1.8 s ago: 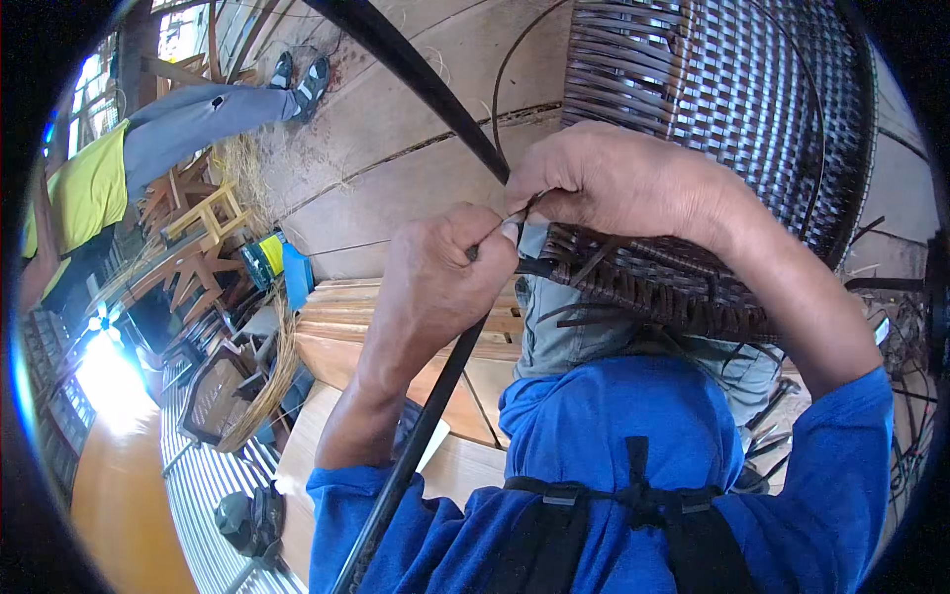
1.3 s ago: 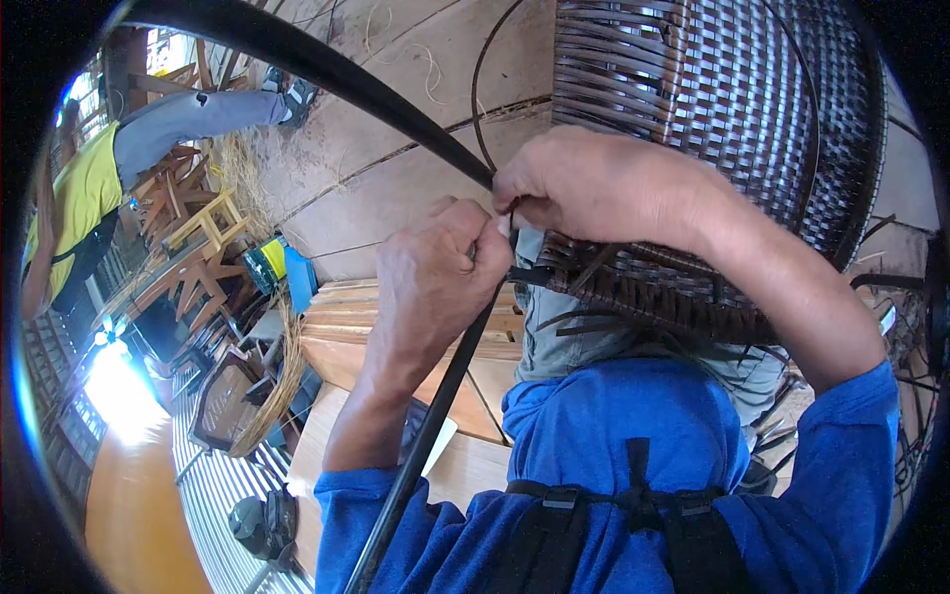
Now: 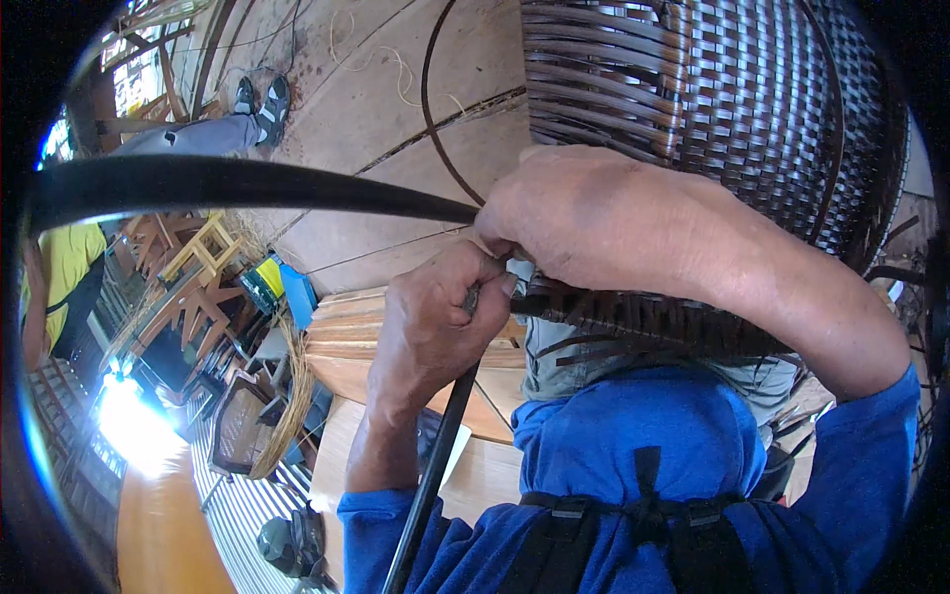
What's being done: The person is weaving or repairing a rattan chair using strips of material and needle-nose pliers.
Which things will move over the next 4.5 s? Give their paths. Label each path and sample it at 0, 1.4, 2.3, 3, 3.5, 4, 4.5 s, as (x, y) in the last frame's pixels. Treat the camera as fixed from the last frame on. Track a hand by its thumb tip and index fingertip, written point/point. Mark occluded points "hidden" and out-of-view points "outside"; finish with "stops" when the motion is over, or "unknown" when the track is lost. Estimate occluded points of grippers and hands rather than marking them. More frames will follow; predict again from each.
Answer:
dark needle-nose pliers: (471, 301) (501, 498) (529, 461) (555, 440) (562, 429) (567, 425) (555, 404)
long brown rattan strip: (425, 92) (430, 108) (438, 76) (454, 78) (453, 77) (450, 83) (448, 86)
left hand: (498, 288)/(491, 277) (527, 529)/(535, 480) (568, 462)/(555, 445) (592, 438)/(576, 424) (599, 430)/(583, 415) (602, 426)/(586, 413) (587, 402)/(580, 393)
right hand: (537, 239)/(532, 243) (553, 241)/(548, 242) (551, 234)/(539, 228) (587, 247)/(571, 230) (585, 251)/(582, 243) (569, 261)/(565, 251) (576, 247)/(568, 239)

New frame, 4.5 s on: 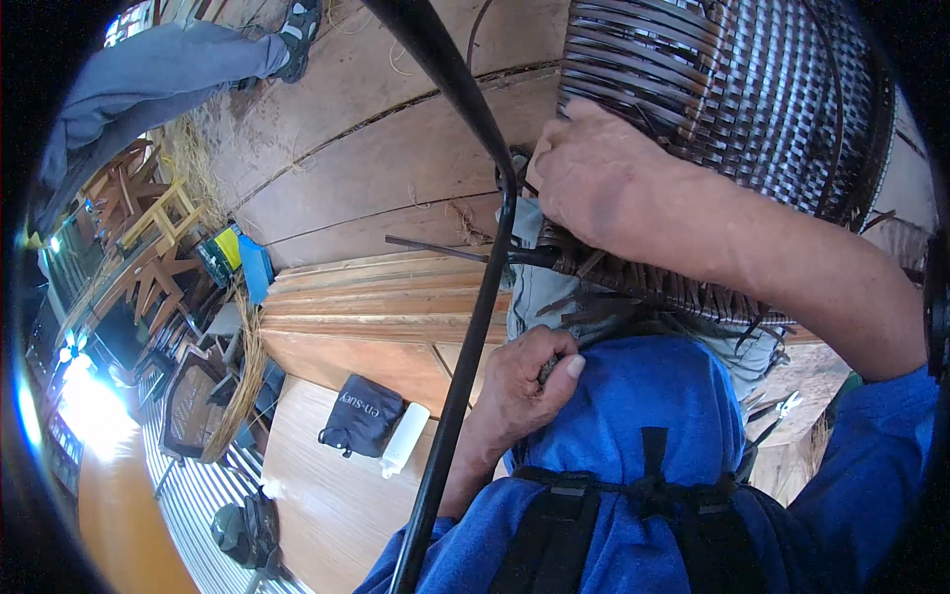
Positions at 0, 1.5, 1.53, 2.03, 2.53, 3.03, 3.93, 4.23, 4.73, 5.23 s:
dark needle-nose pliers: (548, 368) (530, 292) (529, 291) (543, 337) (546, 341) (548, 339) (533, 292) (530, 291) (530, 293) (518, 312)
woven rattan chair with black metal frame: (708, 141) (711, 127) (711, 125) (704, 146) (697, 150) (700, 137) (700, 159) (696, 159) (703, 152) (709, 121)
long brown rattan strip: (473, 37) (468, 54) (469, 53) (466, 55) (466, 51) (465, 46) (466, 59) stops
left hand: (582, 366)/(573, 357) (549, 281)/(559, 288) (554, 281)/(562, 282) (558, 275)/(563, 265) (557, 279)/(551, 253) (560, 273)/(552, 271) (562, 273)/(559, 258) (562, 272)/(557, 276) (567, 269)/(562, 276) (556, 296)/(552, 288)
right hand: (579, 207)/(569, 200) (573, 202)/(573, 199) (571, 202)/(570, 200) (564, 217)/(553, 204) (560, 214)/(553, 209) (560, 206)/(557, 201) (555, 224)/(545, 209) (556, 225)/(548, 213) (560, 208)/(552, 197) (569, 190)/(561, 182)

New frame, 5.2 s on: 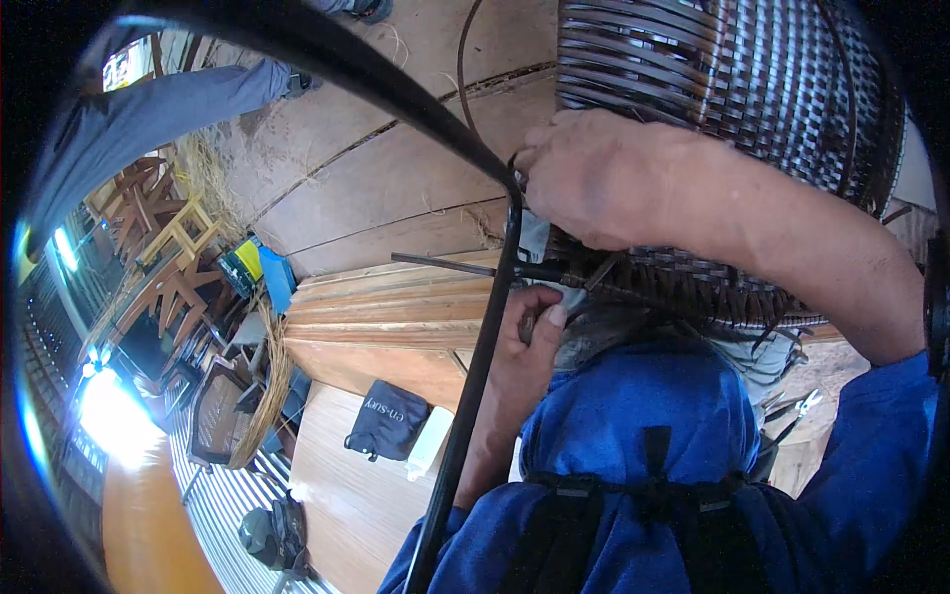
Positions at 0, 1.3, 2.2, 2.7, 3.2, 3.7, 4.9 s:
dark needle-nose pliers: (527, 327) (535, 294) (560, 383) (554, 394) hidden hidden hidden
woven rattan chair with black metal frame: (712, 122) (707, 224) (702, 120) (718, 131) (718, 114) (721, 120) (706, 133)
long brown rattan strip: (460, 71) (458, 32) (439, 64) (460, 62) (467, 108) (475, 116) (484, 135)
left hand: (563, 310)/(560, 301) (557, 265)/(551, 250) outside/(529, 502) (628, 522)/(624, 467) (647, 427)/(638, 403) (637, 383)/(628, 366) (637, 370)/(628, 361)
right hand: (571, 204)/(564, 194) (573, 206)/(567, 193) (554, 201)/(542, 188) (570, 207)/(567, 201) (577, 209)/(571, 205) (576, 199)/(572, 200) (562, 203)/(562, 196)

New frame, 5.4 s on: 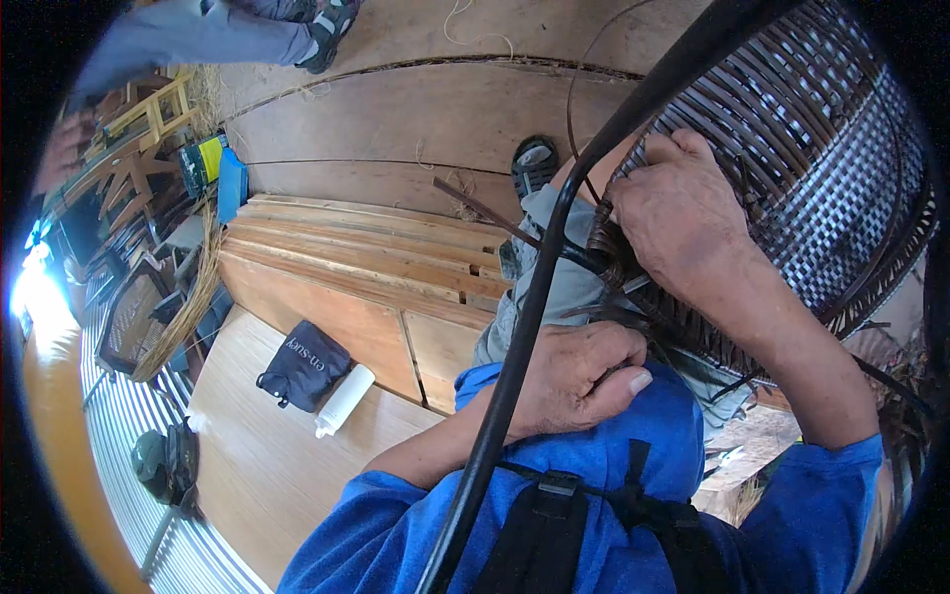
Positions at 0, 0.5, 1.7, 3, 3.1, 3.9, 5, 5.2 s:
long brown rattan strip: (570, 101) (569, 103) (569, 101) (568, 82) (566, 82) (564, 84) (594, 14) (594, 20)
right hand: (639, 205)/(628, 189) (634, 210)/(631, 208) (635, 221)/(635, 221) (642, 235)/(634, 229) (640, 233)/(635, 227) (640, 225)/(631, 207) (616, 214)/(605, 201) (617, 203)/(607, 192)

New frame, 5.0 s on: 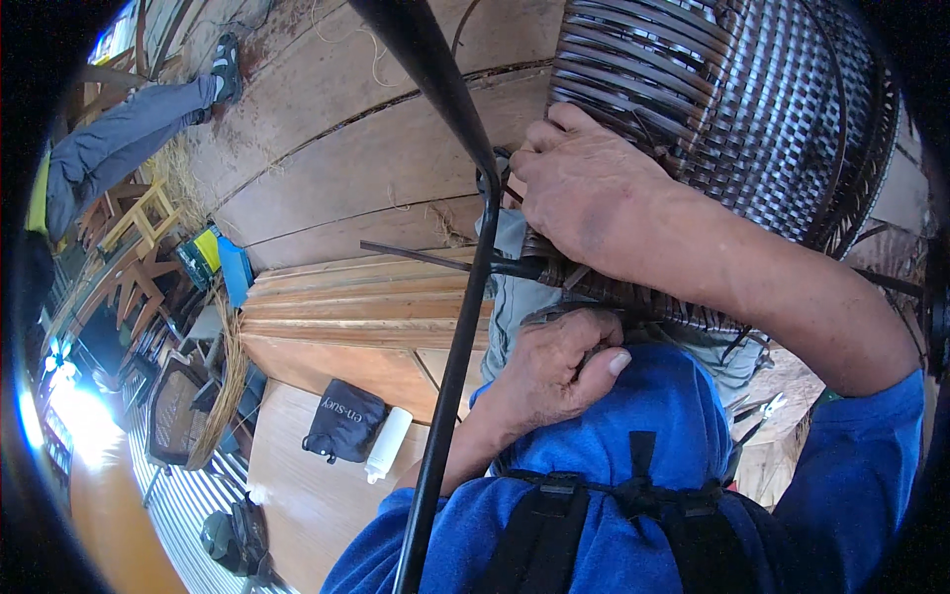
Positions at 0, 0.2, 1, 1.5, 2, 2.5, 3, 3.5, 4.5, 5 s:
dark needle-nose pliers: hidden hidden (576, 284) (572, 252) (552, 247) (562, 238) (610, 199) (584, 226) (588, 222) (590, 220)
woven rattan chair with black metal frame: (702, 156) (707, 140) (685, 134) (689, 119) (699, 102) (685, 121) (687, 120) (683, 113) (695, 107) (680, 110)
long brown rattan strip: (460, 30) (457, 38) (441, 31) (432, 15) (428, 26) (430, 28) (446, 20) (442, 19) (473, 4) (443, 10)
right hand: (551, 214)/(540, 204) (543, 205)/(533, 197) (546, 207)/(535, 208) (556, 192)/(540, 191) (544, 196)/(535, 191) (545, 205)/(540, 202) (522, 185)/(511, 197) (522, 178)/(514, 179) (557, 174)/(541, 166) (512, 163)/(504, 156)

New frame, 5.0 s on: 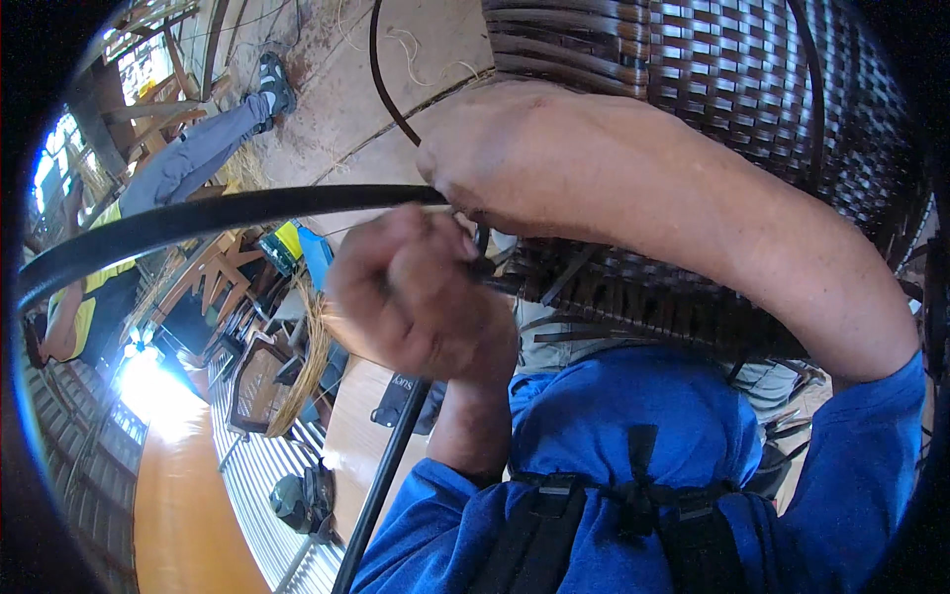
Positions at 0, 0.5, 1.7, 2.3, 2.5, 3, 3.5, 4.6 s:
dark needle-nose pliers: (481, 267) hidden (496, 336) (531, 289) (540, 289) (576, 291) (577, 285) (564, 283)
woven rattan chair with black metal frame: (665, 92) (676, 118) (708, 142) (712, 137) (712, 123) (713, 106) (672, 48) (682, 77)
long brown rattan strip: (374, 59) (392, 71) (389, 108) (386, 96) (388, 98) (397, 117) (417, 149) (433, 135)
left hand: (409, 251)/(408, 219) (399, 221)/(405, 205) (479, 392)/(468, 343) (638, 386)/(583, 390) (646, 384)/(615, 386) (676, 381)/(690, 368) (678, 384)/(687, 365) (707, 364)/(689, 333)
right hand: (475, 188)/(471, 179) (499, 220)/(500, 213) (545, 183)/(521, 164) (543, 188)/(523, 166) (545, 190)/(523, 163) (560, 175)/(521, 148) (535, 231)/(524, 218) (527, 204)/(531, 208)

